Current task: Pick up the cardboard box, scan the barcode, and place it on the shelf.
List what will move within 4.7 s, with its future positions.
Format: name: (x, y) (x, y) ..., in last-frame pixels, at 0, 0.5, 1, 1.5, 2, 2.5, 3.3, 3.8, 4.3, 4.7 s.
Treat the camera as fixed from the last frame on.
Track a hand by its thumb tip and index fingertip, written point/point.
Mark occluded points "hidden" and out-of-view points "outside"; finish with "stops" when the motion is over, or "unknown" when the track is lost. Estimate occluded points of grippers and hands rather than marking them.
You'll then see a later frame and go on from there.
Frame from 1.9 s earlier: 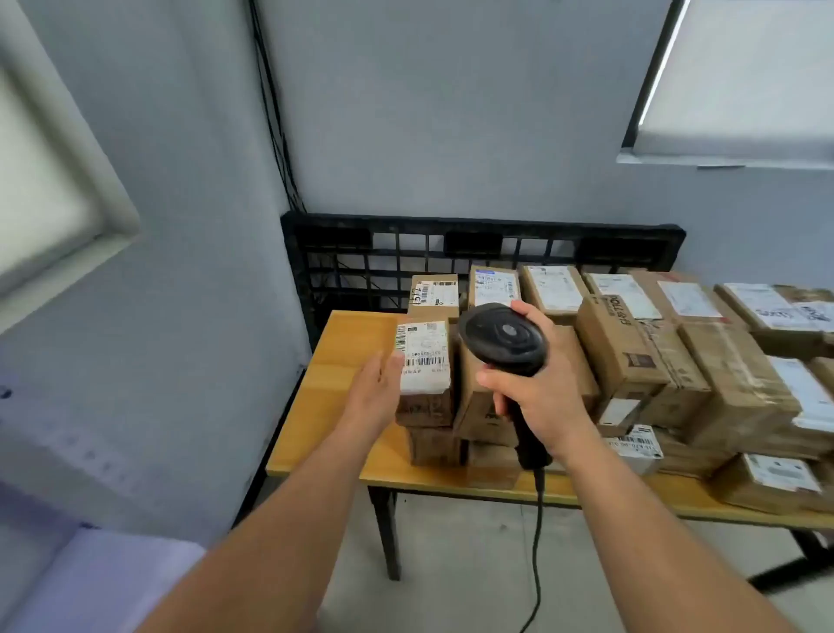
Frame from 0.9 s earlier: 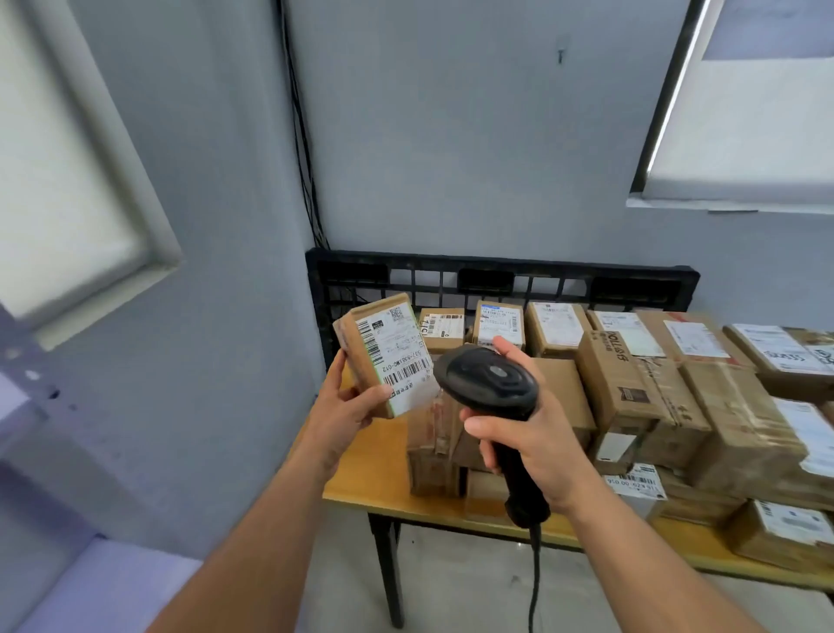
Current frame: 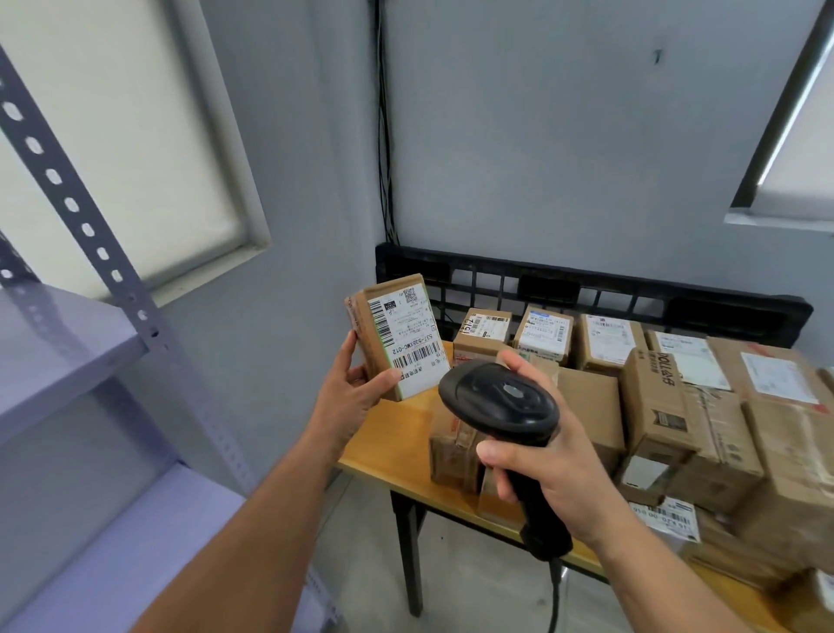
black corded barcode scanner: (506, 420) (509, 443) (436, 421) (171, 370) (45, 319) outside (139, 305) (398, 369) (581, 380) (594, 369)
small cardboard box with green-edged label: (400, 338) (388, 355) (311, 342) outside outside outside outside stops
cardboard box with handwritten 1512 label: (540, 369) (540, 369) (540, 369) (540, 369) (540, 369) (540, 369) (540, 369) (540, 369) (540, 369) (500, 380)
left hand: (400, 372)/(358, 329) (389, 393)/(341, 349) (314, 382)/(260, 336) outside outside outside outside (347, 357)/(331, 339) (533, 398)/(510, 371) (548, 386)/(483, 356)
right hand: (475, 461)/(498, 352) (481, 492)/(493, 372) (405, 471)/(423, 342) (151, 429)/(140, 283) (28, 372)/(2, 234) outside (112, 350)/(119, 228) (368, 411)/(393, 298) (550, 408)/(585, 314) (560, 391)/(609, 306)

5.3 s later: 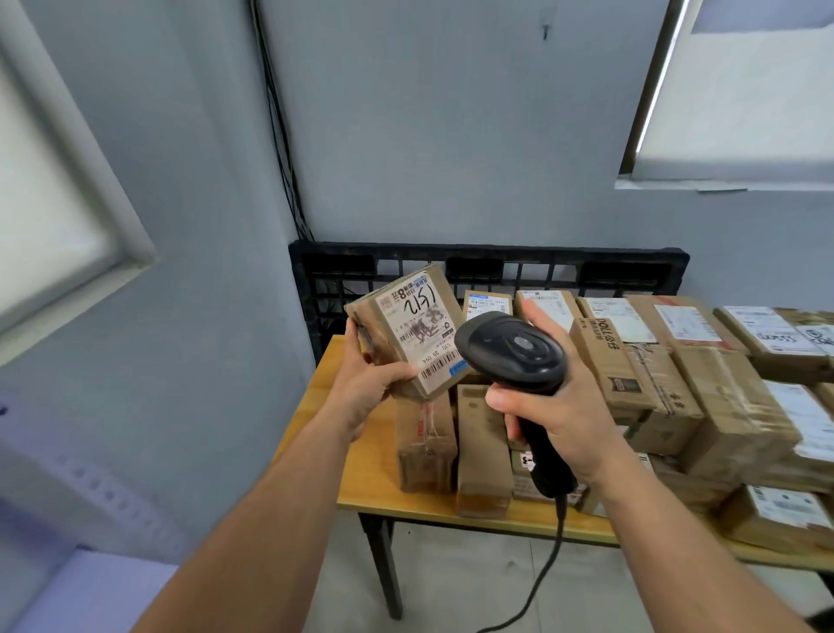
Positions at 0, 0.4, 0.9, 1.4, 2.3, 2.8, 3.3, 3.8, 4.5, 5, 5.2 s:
black corded barcode scanner: (516, 369) (508, 397) (526, 416) (475, 407) outside outside outside outside (399, 424) (616, 380) (666, 368)
cardboard box with handwritten 1512 label: (410, 333) (398, 310) (395, 310) (284, 299) outside outside outside outside stops
left hand: (416, 376)/(355, 317) (398, 350)/(342, 283) (390, 351)/(329, 283) (273, 358)/(204, 316) unknown
right hand: (485, 402)/(519, 301) (476, 439)/(497, 326) (493, 462)/(512, 341) (453, 468)/(454, 313) outside outside outside outside (372, 486)/(377, 337) (584, 417)/(608, 308) (636, 399)/(662, 297)

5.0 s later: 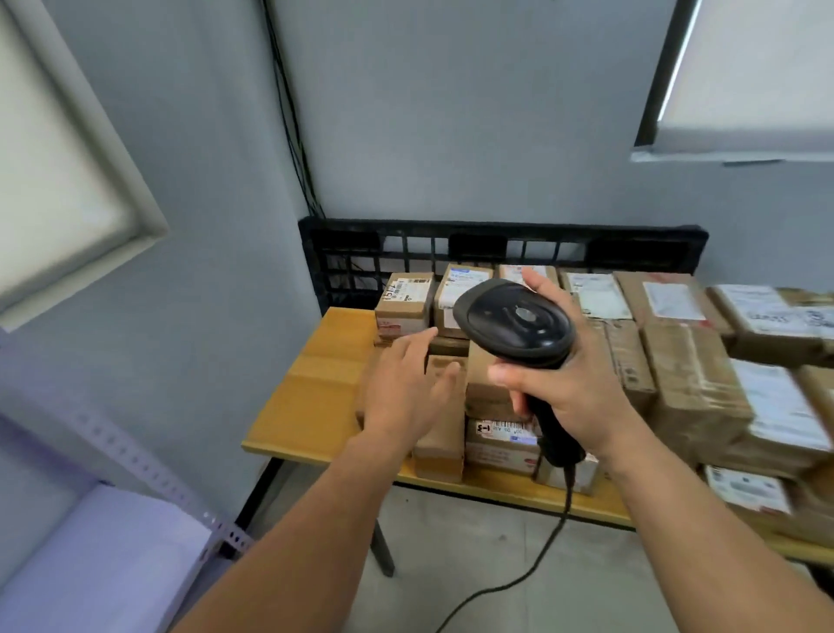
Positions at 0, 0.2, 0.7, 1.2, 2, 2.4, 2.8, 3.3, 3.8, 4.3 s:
black corded barcode scanner: (520, 341) (573, 331) (604, 324) (553, 315) (507, 326) (494, 347) (497, 350) (486, 388) (317, 362) outside
cardboard box with black-marked white and blue label: (487, 388) (487, 388) (482, 346) (469, 332) (423, 266) (389, 260) (384, 270) (363, 291) (158, 277) outside
left hand: (455, 357)/(434, 320) (504, 349)/(496, 320) (513, 346)/(468, 332) (467, 359)/(441, 328) (443, 327)/(391, 259) (407, 315)/(353, 249) (404, 324)/(347, 258) (384, 346)/(317, 275) (228, 337)/(130, 262) outside
right hand: (485, 375)/(519, 270) (539, 360)/(579, 261) (567, 349)/(612, 261) (523, 343)/(560, 253) (479, 353)/(512, 263) (464, 383)/(491, 281) (461, 391)/(492, 282) (455, 436)/(480, 314) (291, 419)/(306, 277) outside

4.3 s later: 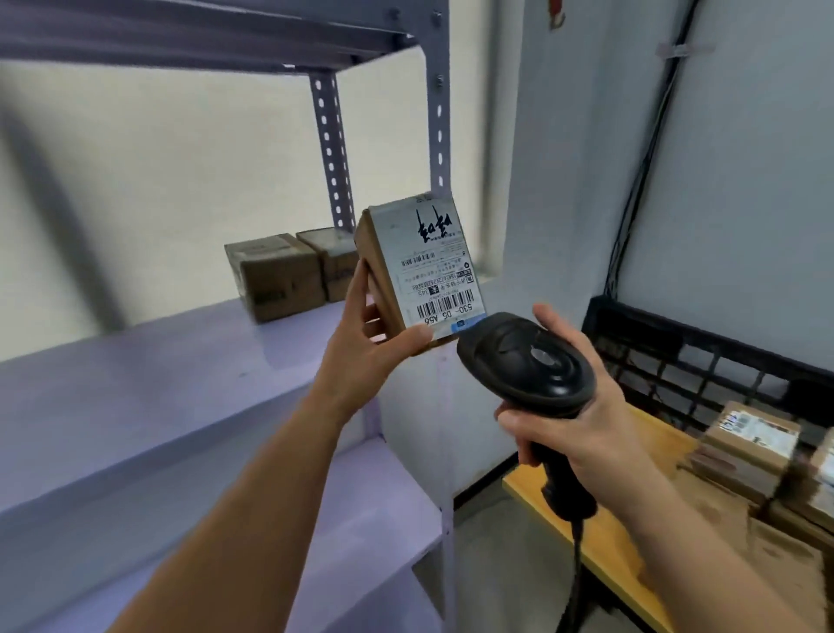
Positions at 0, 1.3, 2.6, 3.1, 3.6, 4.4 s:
black corded barcode scanner: (532, 382) (308, 329) outside outside outside outside
cardboard box with black-marked white and blue label: (421, 271) (225, 295) hidden hidden hidden hidden
left hand: (438, 330)/(377, 250) (212, 296)/(181, 259) (752, 543)/(697, 478) outside outside outside/(832, 475)
right hand: (496, 425)/(533, 310) (286, 364)/(302, 270) outside outside outside outside

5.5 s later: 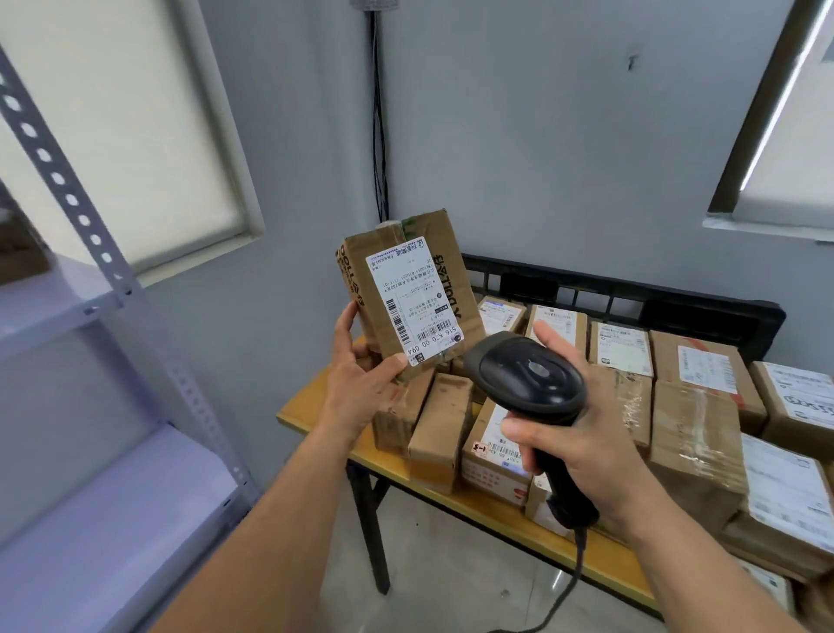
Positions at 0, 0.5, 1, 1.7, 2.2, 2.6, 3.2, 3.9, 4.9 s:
black corded barcode scanner: (532, 395) (271, 347) (41, 308) (41, 282) (63, 292) (105, 307) (365, 377) (488, 351) (429, 355)
flat wide cardboard box with black lettering: (410, 295) (96, 248) outside outside outside outside stops
cardboard box with red-printed tape and yellow-cornered label: (401, 411) (401, 411) (401, 411) (401, 411) (401, 411) (401, 411) (401, 411) (401, 411) (365, 339)
left hand: (406, 357)/(358, 299) (127, 327)/(37, 266) outside outside outside outside (324, 383)/(287, 347) (430, 402)/(402, 375) (365, 372)/(333, 331)
right hand: (494, 439)/(533, 322) (247, 402)/(267, 271) (34, 358)/(2, 235) (35, 323)/(20, 219) (52, 332)/(49, 229) (93, 349)/(91, 240) (339, 420)/(363, 314) (459, 377)/(495, 301) (397, 383)/(437, 307)

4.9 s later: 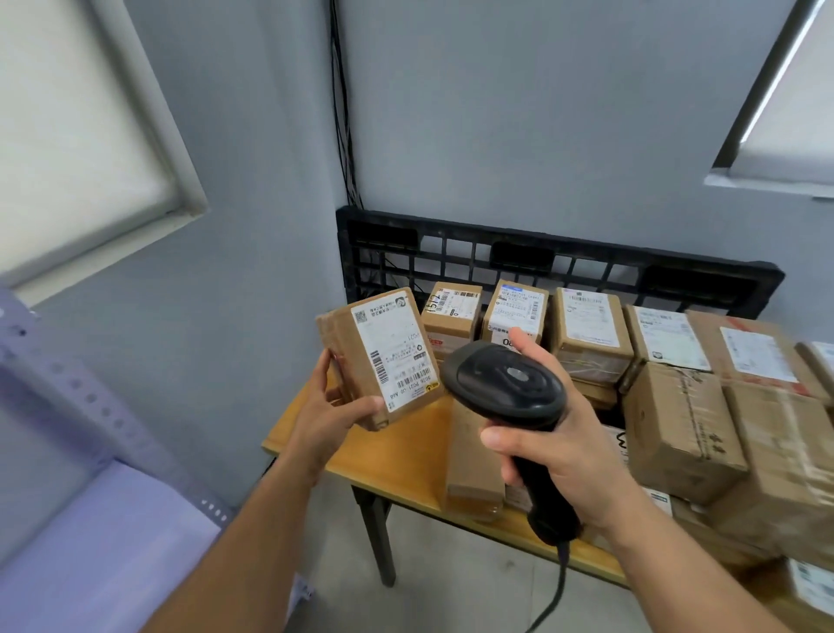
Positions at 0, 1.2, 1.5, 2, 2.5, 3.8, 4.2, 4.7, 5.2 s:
black corded barcode scanner: (511, 403) (600, 461) (561, 467) (194, 516) outside outside outside (418, 516) (665, 457)
cardboard box with red-printed tape and yellow-cornered label: (380, 358) (379, 347) (287, 354) outside outside outside outside outside hidden
left hand: (389, 405)/(334, 348) (400, 410)/(320, 352) (311, 447)/(196, 388) outside unknown
right hand: (473, 451)/(506, 329) (576, 525)/(574, 368) (540, 546)/(534, 360) (182, 607)/(130, 395) outside outside outside (395, 597)/(390, 408) (636, 520)/(641, 372)

